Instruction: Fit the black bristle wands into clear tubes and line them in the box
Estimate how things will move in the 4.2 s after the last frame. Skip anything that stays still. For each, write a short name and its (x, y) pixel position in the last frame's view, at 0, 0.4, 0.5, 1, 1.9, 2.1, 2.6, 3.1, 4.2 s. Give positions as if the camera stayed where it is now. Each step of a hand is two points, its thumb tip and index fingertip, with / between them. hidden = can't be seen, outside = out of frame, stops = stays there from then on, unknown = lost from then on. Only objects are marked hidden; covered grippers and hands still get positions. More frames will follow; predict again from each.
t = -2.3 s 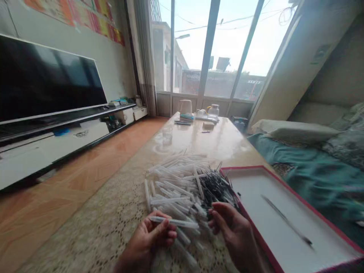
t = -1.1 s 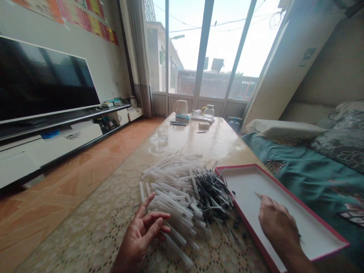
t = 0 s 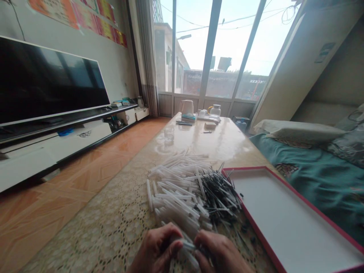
clear pen-like tube: (189, 246) (188, 259) (189, 255) (216, 220) (181, 227) stops
left hand: (183, 242)/(184, 250) (185, 255)/(181, 271) (181, 244)/(175, 266) (175, 218)/(172, 196) (175, 227)/(175, 225) (176, 229)/(176, 227) (174, 226)/(174, 225) stops
right hand: (200, 255)/(200, 258) (190, 262)/(202, 270) (197, 254)/(206, 263) (216, 224)/(212, 230) (207, 227)/(209, 248) (206, 226)/(209, 248) (205, 229)/(207, 247) (204, 230)/(202, 234) (206, 227)/(207, 242)

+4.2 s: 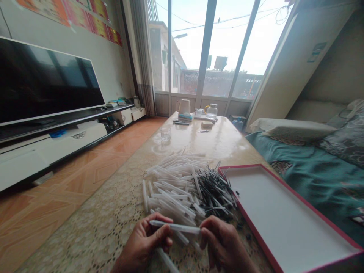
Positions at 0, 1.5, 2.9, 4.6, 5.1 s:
clear pen-like tube: (175, 227) (179, 200) (176, 209) stops
left hand: (170, 224)/(169, 224) (174, 246)/(178, 215) (165, 220)/(165, 199) (160, 216)/(160, 206) (160, 215)/(160, 206)
right hand: (202, 227)/(203, 241) (201, 206)/(195, 206) (242, 181)/(238, 177) (222, 181)/(223, 180) unknown

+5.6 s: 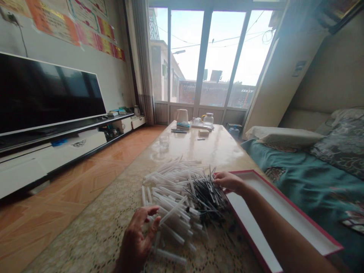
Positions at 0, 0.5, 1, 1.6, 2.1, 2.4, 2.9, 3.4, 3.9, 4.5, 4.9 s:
clear pen-like tube: (192, 188) (192, 188) hidden hidden (183, 243) (187, 249) (198, 229) (177, 233) (175, 228) stops
left hand: (159, 218)/(159, 210) (159, 221)/(161, 212) (179, 217)/(177, 211) (162, 218)/(158, 222) (175, 242)/(178, 244) (175, 247)/(171, 263) (169, 219)/(168, 200) (175, 233)/(173, 233) (171, 227)/(168, 228) stops
right hand: (208, 183)/(209, 182) (192, 185)/(192, 185) (183, 228)/(187, 226) (201, 184)/(197, 184) (192, 249)/(198, 264) (199, 250)/(209, 263) (200, 236)/(203, 245) (196, 232)/(200, 252) (199, 226)/(204, 246) (198, 228)/(200, 243) (196, 230)/(200, 243)

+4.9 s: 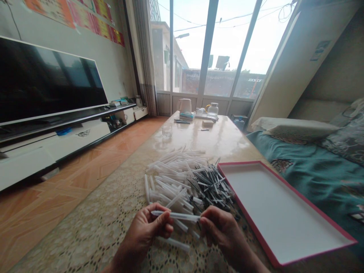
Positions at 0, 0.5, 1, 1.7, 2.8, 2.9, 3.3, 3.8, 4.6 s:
clear pen-like tube: (176, 216) (176, 215) (176, 215) (177, 215) (167, 204) (153, 196) (178, 208) hidden hidden
thin black wand: hidden hidden hidden hidden (198, 207) (209, 197) (211, 187) hidden hidden
left hand: (171, 214)/(168, 216) (172, 214)/(168, 215) (172, 214)/(168, 215) (172, 214)/(169, 215) (161, 203)/(157, 203) (153, 198)/(147, 197) (169, 215)/(174, 206) (183, 244)/(186, 208) (185, 240)/(191, 209)
right hand: (199, 219)/(203, 231) (200, 219)/(201, 225) (200, 216)/(201, 229) (200, 214)/(200, 227) (210, 207)/(214, 215) (223, 197)/(227, 206) (219, 191)/(219, 184) (245, 188)/(243, 187) (241, 217)/(236, 221)

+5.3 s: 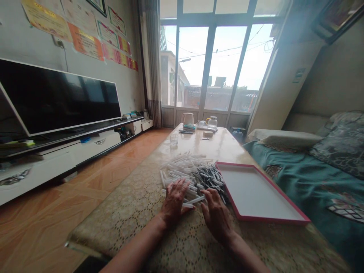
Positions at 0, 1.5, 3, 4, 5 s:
clear plastic tube: hidden hidden (175, 180) (175, 182) (181, 186)
thin black wand: hidden hidden (205, 188) (196, 186) (197, 188)
left hand: (193, 206)/(191, 182) (188, 198)/(188, 201) (178, 177)/(178, 181) (177, 180)/(178, 183) (185, 185)/(187, 186)
right hand: (205, 203)/(200, 194) (206, 199)/(201, 198) (210, 193)/(210, 198) (212, 188)/(210, 189) (206, 190)/(204, 194)

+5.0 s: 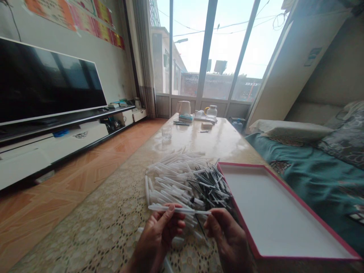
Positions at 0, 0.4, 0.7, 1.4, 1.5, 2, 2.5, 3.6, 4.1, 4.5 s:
clear plastic tube: (171, 209) (172, 207) (169, 205) (177, 215) (176, 214) (177, 215) (179, 217) (179, 216) (178, 217) (181, 222)
left hand: (177, 208)/(179, 208) (171, 209)/(176, 206) (170, 208)/(175, 203) (183, 212)/(184, 214) (183, 212)/(184, 213) (183, 211)/(185, 214) (185, 214)/(186, 216) (186, 215)/(187, 217) (187, 216)/(188, 219) (192, 222)/(194, 224)
right hand: (209, 218)/(206, 222) (224, 212)/(220, 211) (221, 219)/(216, 221) (207, 219)/(209, 222) (203, 221)/(204, 224) (199, 225)/(201, 228) (204, 219)/(203, 235) (203, 220)/(203, 240) (203, 221)/(203, 240) (198, 229)/(196, 237)

